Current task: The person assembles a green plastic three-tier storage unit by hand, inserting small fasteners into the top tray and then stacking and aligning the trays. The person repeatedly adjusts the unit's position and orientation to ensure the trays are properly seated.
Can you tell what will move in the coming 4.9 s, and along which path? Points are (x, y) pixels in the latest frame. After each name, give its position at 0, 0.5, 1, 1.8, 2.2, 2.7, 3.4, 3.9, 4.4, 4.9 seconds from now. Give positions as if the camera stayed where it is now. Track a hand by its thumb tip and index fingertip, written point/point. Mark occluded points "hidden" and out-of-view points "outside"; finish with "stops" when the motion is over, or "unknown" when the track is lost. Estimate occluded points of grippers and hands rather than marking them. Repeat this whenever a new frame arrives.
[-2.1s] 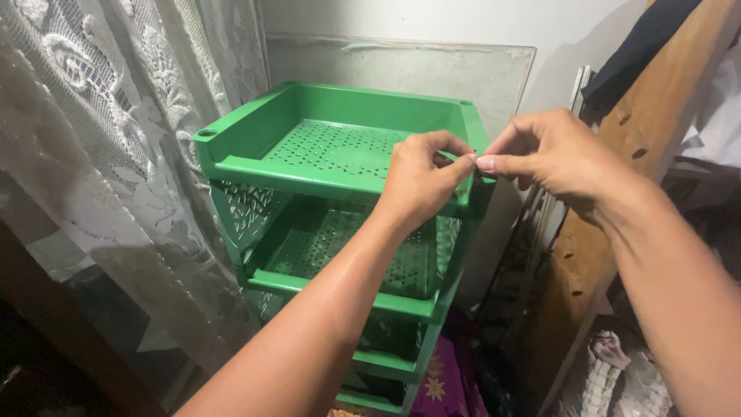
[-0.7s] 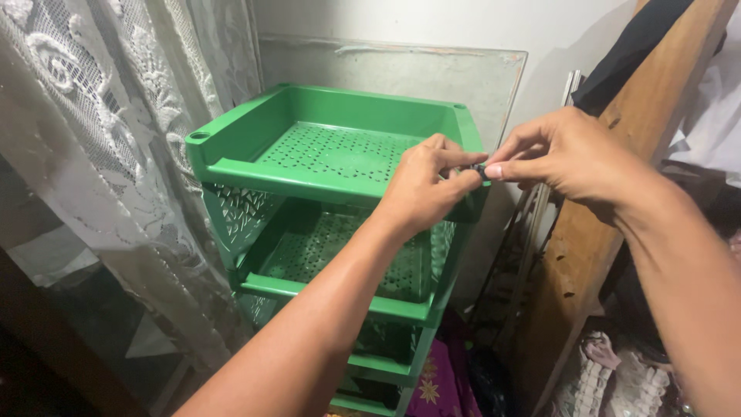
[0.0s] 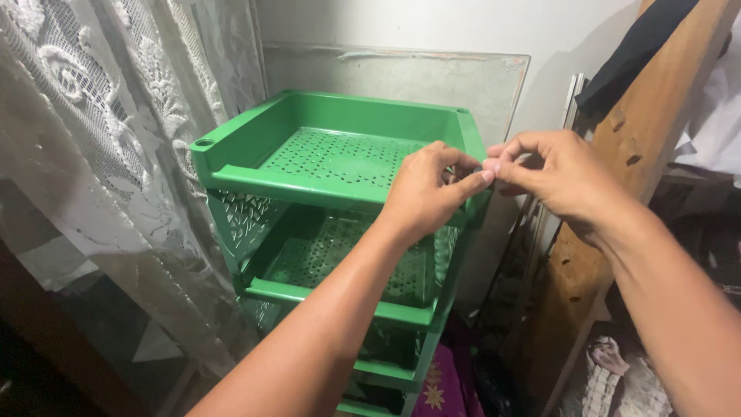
left hand: (495, 177)/(475, 169) (495, 198)/(470, 178) (470, 178)/(480, 148) (494, 183)/(484, 176) (502, 189)/(494, 175) (498, 185)/(494, 167) (485, 172)/(471, 173) (502, 187)/(480, 176) (496, 188)/(494, 165) (477, 173)/(482, 160)
right hand: (489, 166)/(494, 174) (487, 169)/(496, 175) (489, 181)/(497, 181) (498, 168)/(499, 157) (506, 171)/(518, 187) (511, 171)/(514, 169) (497, 177)/(500, 155) (497, 168)/(520, 174) (500, 171)/(515, 163) (502, 168)/(498, 161)

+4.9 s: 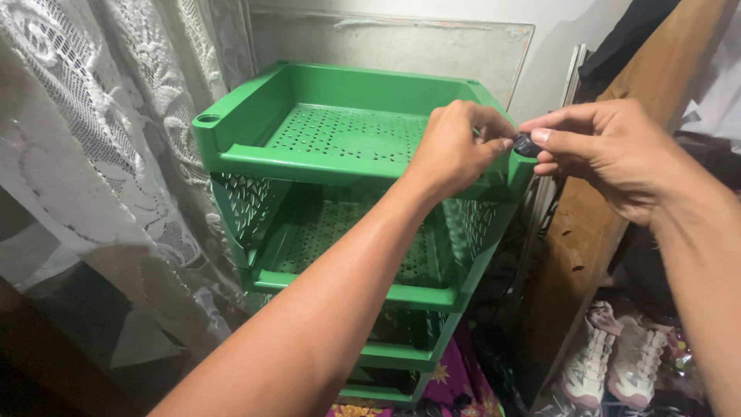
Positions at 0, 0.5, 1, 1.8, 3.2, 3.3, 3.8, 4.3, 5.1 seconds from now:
left hand: (508, 142)/(511, 129) (536, 151)/(513, 127) (524, 152)/(519, 134) (536, 153)/(522, 141) (520, 151)/(523, 140) (507, 142)/(497, 128) (527, 157)/(508, 141) (513, 149)/(507, 142) (525, 156)/(523, 134)
right hand: (537, 136)/(526, 130) (530, 144)/(537, 144) (531, 138)/(530, 139) (525, 137)/(524, 126) (527, 150)/(523, 136) (532, 149)/(524, 134) (519, 141)/(527, 151) (525, 143)/(528, 146) (542, 141)/(533, 147)

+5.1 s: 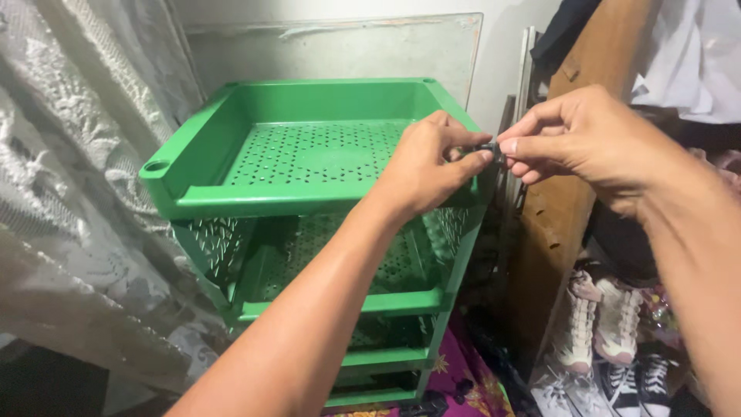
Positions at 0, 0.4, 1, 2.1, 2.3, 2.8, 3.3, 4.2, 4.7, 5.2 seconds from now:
left hand: (494, 159)/(491, 133) (484, 155)/(501, 131) (498, 158)/(476, 146) (474, 158)/(480, 129) (473, 155)/(463, 143) (493, 165)/(486, 147) (506, 165)/(483, 152) (480, 145)/(466, 131) (497, 144)/(482, 139) (504, 175)/(489, 140)
right hand: (509, 142)/(502, 147) (489, 148)/(492, 142) (489, 139)/(505, 148) (493, 159)/(495, 150) (493, 159)/(498, 152) (493, 153)/(497, 142) (505, 155)/(503, 147) (498, 156)/(491, 141) (500, 137)/(497, 124) (507, 149)/(518, 155)

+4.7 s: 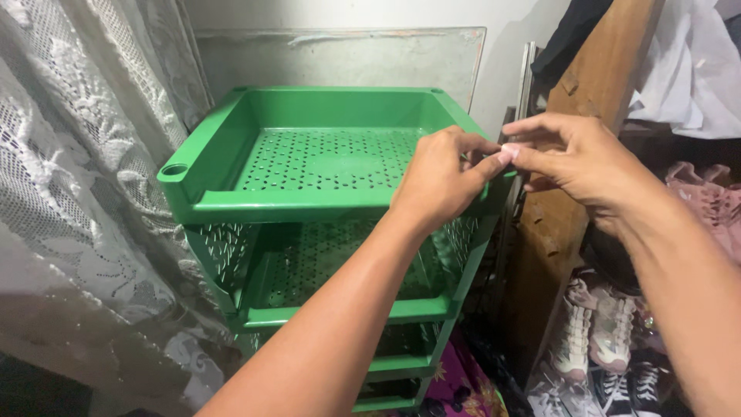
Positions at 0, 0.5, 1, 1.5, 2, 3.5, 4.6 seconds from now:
left hand: (509, 157)/(493, 152) (517, 187)/(501, 153) (485, 155)/(475, 129) (501, 158)/(493, 151) (508, 168)/(498, 150) (487, 157)/(495, 146) (518, 175)/(502, 150)
right hand: (511, 150)/(507, 138) (517, 161)/(527, 167) (503, 156)/(494, 147) (506, 149)/(496, 145) (501, 148)/(500, 173) (506, 158)/(500, 147) (513, 150)/(518, 172)

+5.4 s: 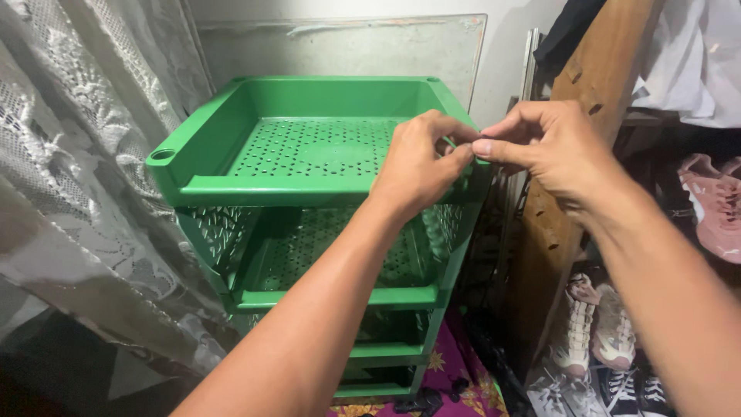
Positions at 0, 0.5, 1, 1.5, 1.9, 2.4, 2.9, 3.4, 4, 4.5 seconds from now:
small black plastic caster piece: (476, 151) (480, 145) (475, 149) (478, 136) (504, 217) (495, 370) outside outside outside hidden
left hand: (478, 148)/(475, 135) (489, 154)/(476, 131) (475, 157)/(475, 138) (478, 134)/(466, 126) (513, 238)/(494, 200) (480, 375)/(496, 382) outside outside (525, 412)/(516, 399) (443, 285)/(437, 284)
right hand: (481, 149)/(485, 142) (493, 141)/(496, 145) (482, 161)/(482, 144) (500, 142)/(490, 130) (519, 201)/(501, 208) (522, 387)/(514, 362) outside outside (554, 411)/outside (484, 356)/(482, 359)

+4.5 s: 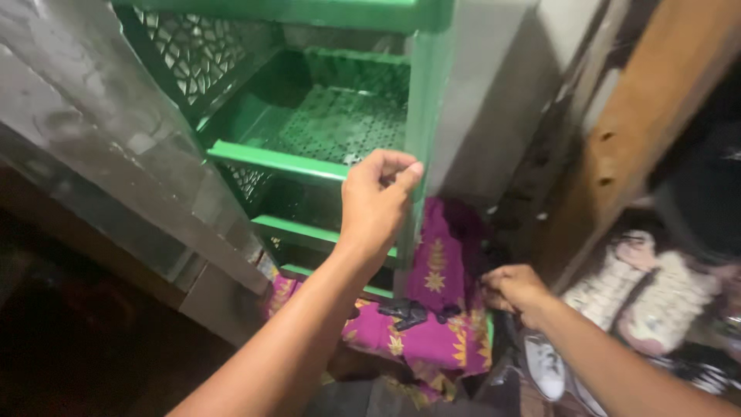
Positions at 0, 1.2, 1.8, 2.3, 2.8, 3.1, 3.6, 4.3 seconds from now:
green plastic tiered storage unit: (313, 127) (291, 86) (274, 103) (252, 90) (299, 90) (355, 89) (377, 88) (345, 107)
left hand: (417, 166)/(412, 163) outside outside (427, 17)/outside (414, 6)/outside (390, 28)/(366, 1) (362, 61)/(329, 60) (344, 41)/(307, 43)
right hand: (484, 275)/(480, 278) outside outside outside outside outside outside outside

